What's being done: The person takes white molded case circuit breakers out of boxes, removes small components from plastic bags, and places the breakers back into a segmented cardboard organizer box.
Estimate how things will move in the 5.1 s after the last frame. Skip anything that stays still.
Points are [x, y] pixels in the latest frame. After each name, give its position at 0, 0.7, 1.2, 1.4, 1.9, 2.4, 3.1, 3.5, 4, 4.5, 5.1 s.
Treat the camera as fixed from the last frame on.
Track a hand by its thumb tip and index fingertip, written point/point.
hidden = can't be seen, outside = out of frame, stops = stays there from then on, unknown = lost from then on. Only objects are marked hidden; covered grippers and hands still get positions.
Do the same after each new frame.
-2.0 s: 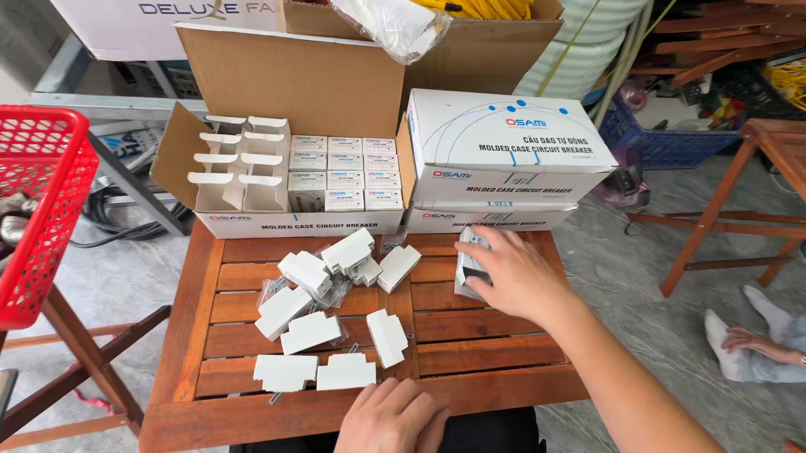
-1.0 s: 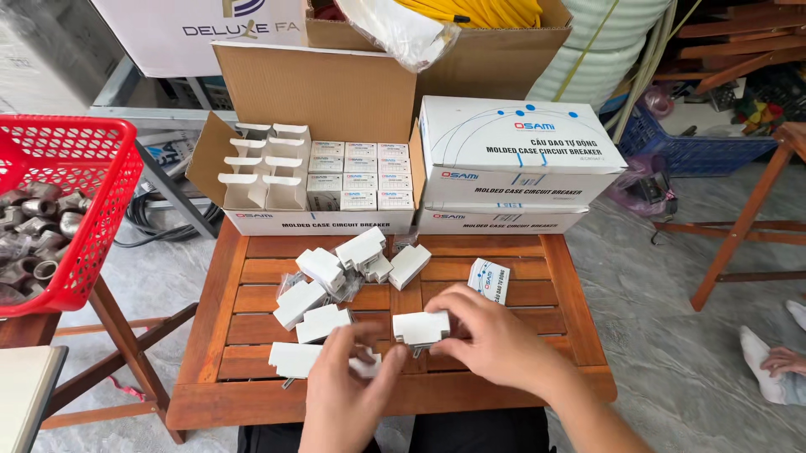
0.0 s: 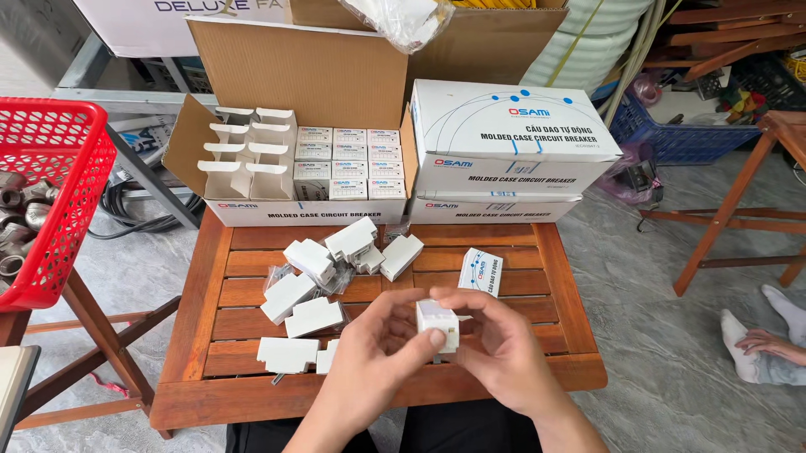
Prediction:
white circuit breaker: [437, 327] [457, 330] [458, 327] [453, 324] [457, 340] [449, 338] [461, 341] [451, 332] [467, 326] [457, 325] [468, 334]
left hand: [441, 331]/[435, 298] [457, 347]/[456, 309] [460, 360]/[439, 290] [463, 353]/[439, 287] [469, 388]/[451, 306] [460, 382]/[443, 303] [468, 376]/[453, 294] [462, 365]/[457, 311] [456, 343]/[457, 309] [448, 337]/[441, 304] [462, 355]/[460, 304]
right hand: [439, 345]/[442, 306] [449, 352]/[450, 292] [452, 369]/[462, 298] [445, 362]/[460, 303] [460, 367]/[458, 337] [468, 363]/[460, 367] [478, 338]/[494, 329] [471, 335]/[450, 315] [508, 327]/[463, 295] [483, 355]/[470, 298] [483, 333]/[464, 309]

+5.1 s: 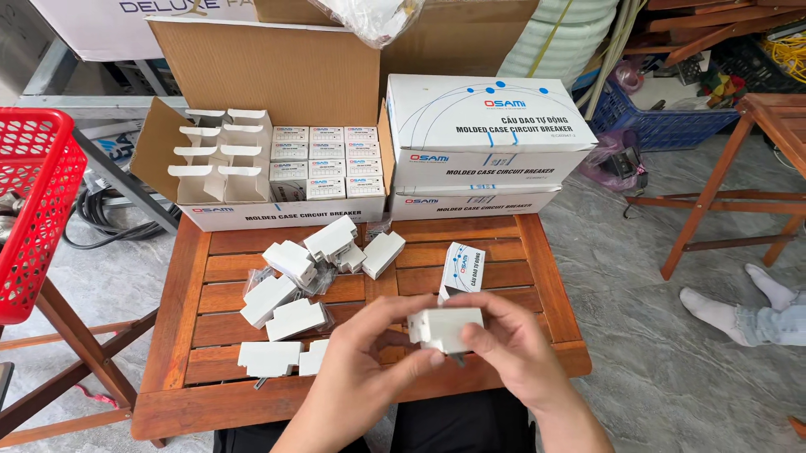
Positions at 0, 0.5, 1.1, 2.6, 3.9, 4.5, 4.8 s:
white circuit breaker: [446, 330] [463, 324] [525, 336] [499, 329] [456, 311] [461, 305] [461, 305]
small white OSAMI box: [462, 271] [462, 271] [473, 279] [468, 313] [456, 303] stops
left hand: [440, 351]/[437, 300] [442, 348]/[456, 322] [437, 272]/[495, 256] [451, 331]/[457, 292] [451, 334]/[435, 285] [371, 272]/[371, 279] [402, 238]/[396, 238]
right hand: [463, 328]/[445, 304] [488, 331]/[456, 310] [520, 354]/[538, 320] [493, 342]/[509, 311] [461, 321]/[459, 308] [491, 317]/[489, 316] [497, 338]/[493, 339]

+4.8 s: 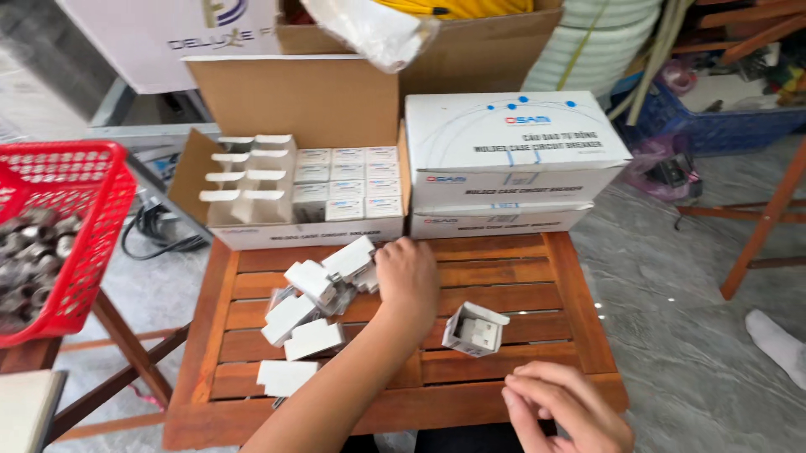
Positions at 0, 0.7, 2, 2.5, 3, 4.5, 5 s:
small clear plastic bag of screws: hidden hidden [523, 374] [498, 382] [482, 371] [487, 376] [489, 361]
left hand: [421, 260]/[416, 259] [427, 276]/[422, 270] [445, 357]/[458, 349] [466, 393]/[479, 392] [472, 393]/[463, 404] [479, 392]/[473, 397] [469, 373]/[478, 382]
right hand: [511, 378]/[506, 380] [501, 390]/[499, 392] [518, 374]/[519, 378] [483, 367]/[468, 355] [485, 371]/[478, 347] [482, 383]/[483, 367] [484, 386]/[470, 345]

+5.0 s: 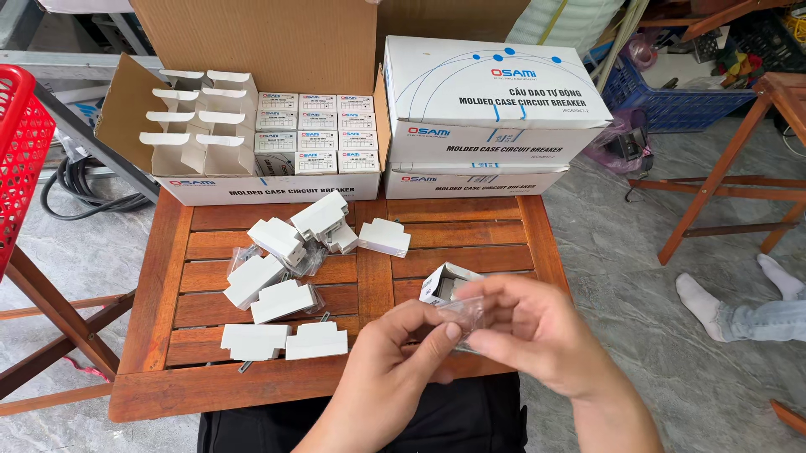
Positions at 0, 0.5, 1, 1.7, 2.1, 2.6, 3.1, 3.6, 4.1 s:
small clear plastic bag of screws: [463, 317] [457, 340] [467, 337] [461, 332] [461, 331] [457, 288] hidden hidden hidden
left hand: [456, 325]/[463, 334] [454, 332]/[458, 335] [459, 342]/[461, 344] [457, 338]/[460, 335] [453, 332]/[452, 333] [437, 287]/[429, 276] [429, 291]/[431, 282] [441, 301]/[435, 293] [440, 298]/[443, 280]
right hand: [469, 338]/[455, 298] [470, 337]/[469, 330] [470, 346]/[462, 336] [463, 332]/[457, 330] [459, 337]/[450, 324] [472, 290]/[466, 287] [446, 287]/[452, 292] [471, 291]/[474, 251] [460, 298]/[456, 292]

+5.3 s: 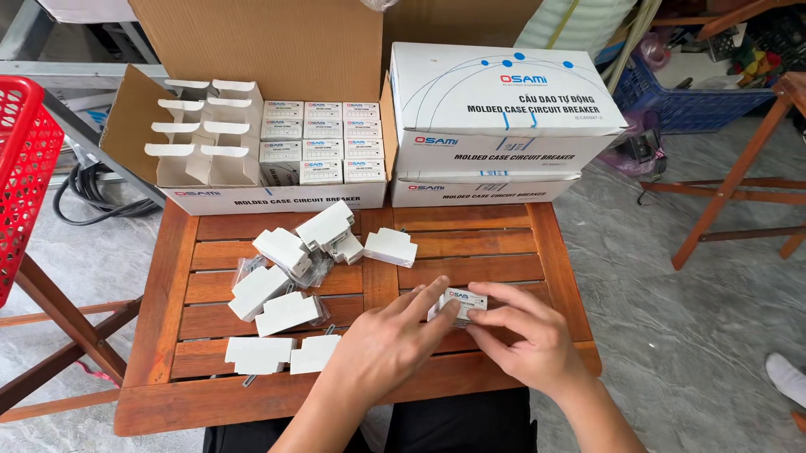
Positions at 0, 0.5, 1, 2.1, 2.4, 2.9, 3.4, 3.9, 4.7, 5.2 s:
small white OSAMI box: [461, 306] [397, 226] [284, 152] [275, 174] stops
white circuit breaker: [390, 247] [390, 247] [390, 247] [390, 247] [390, 247] [390, 247] [390, 247] [390, 247] [390, 247] [396, 352]
small white OSAMI box: [229, 113] [229, 113] [229, 113] [235, 118] [242, 119] [226, 95] [450, 342] [529, 282] [516, 270] [516, 270]
small white OSAMI box: [234, 92] [234, 92] [234, 92] hidden hidden [219, 56] [398, 285] [464, 274] [477, 275] [477, 275]
left hand: [428, 318]/[449, 302] [305, 249]/[294, 236] [244, 223]/[242, 205] [262, 234]/[230, 187] [254, 236]/[234, 192] [241, 234]/[227, 191] [376, 338]/[352, 241] [463, 256]/[440, 252] [347, 372]/[351, 362] [400, 380]/[396, 298]
right hand: [470, 321]/[469, 315] [408, 236]/[394, 185] [279, 151]/[267, 117] [253, 108]/[228, 110] [251, 102]/[250, 118] [223, 42]/[249, 61] [499, 276]/[472, 274] [546, 311]/[562, 286] [388, 269]/[407, 218] [393, 342]/[389, 324]

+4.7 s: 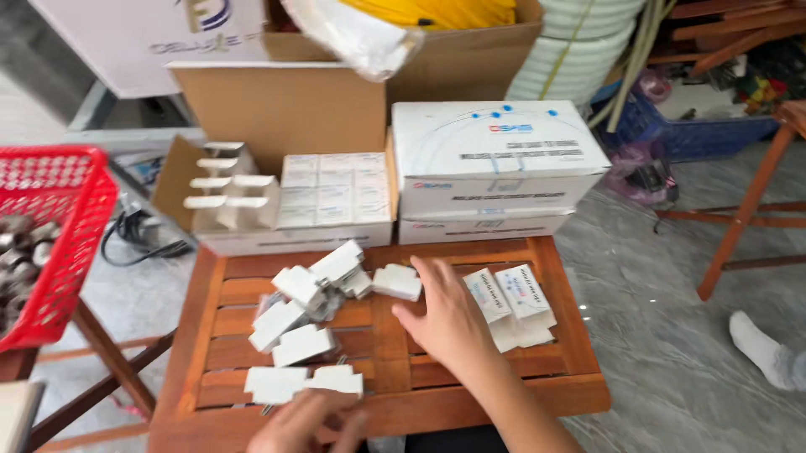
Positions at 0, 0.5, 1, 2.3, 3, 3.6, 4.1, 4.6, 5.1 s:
white circuit breaker: [397, 282] [404, 386] [425, 370] [419, 385] [411, 383] [420, 401] [402, 384] [409, 393] [425, 378]
left hand: [357, 406]/[362, 396] [404, 412]/[402, 334] [425, 424]/[399, 328] [417, 402]/[402, 364] [394, 380]/[401, 342] [415, 382]/[426, 366] [379, 354]/[416, 341] [389, 358]/[424, 366] [404, 349]/[433, 336]
right hand: [397, 306]/[414, 257] [399, 376]/[395, 358] [423, 399]/[427, 342] [440, 409]/[417, 333] [408, 436]/[410, 337] [418, 401]/[398, 380] [394, 421]/[392, 364] [401, 391]/[403, 379] [425, 409]/[434, 358]

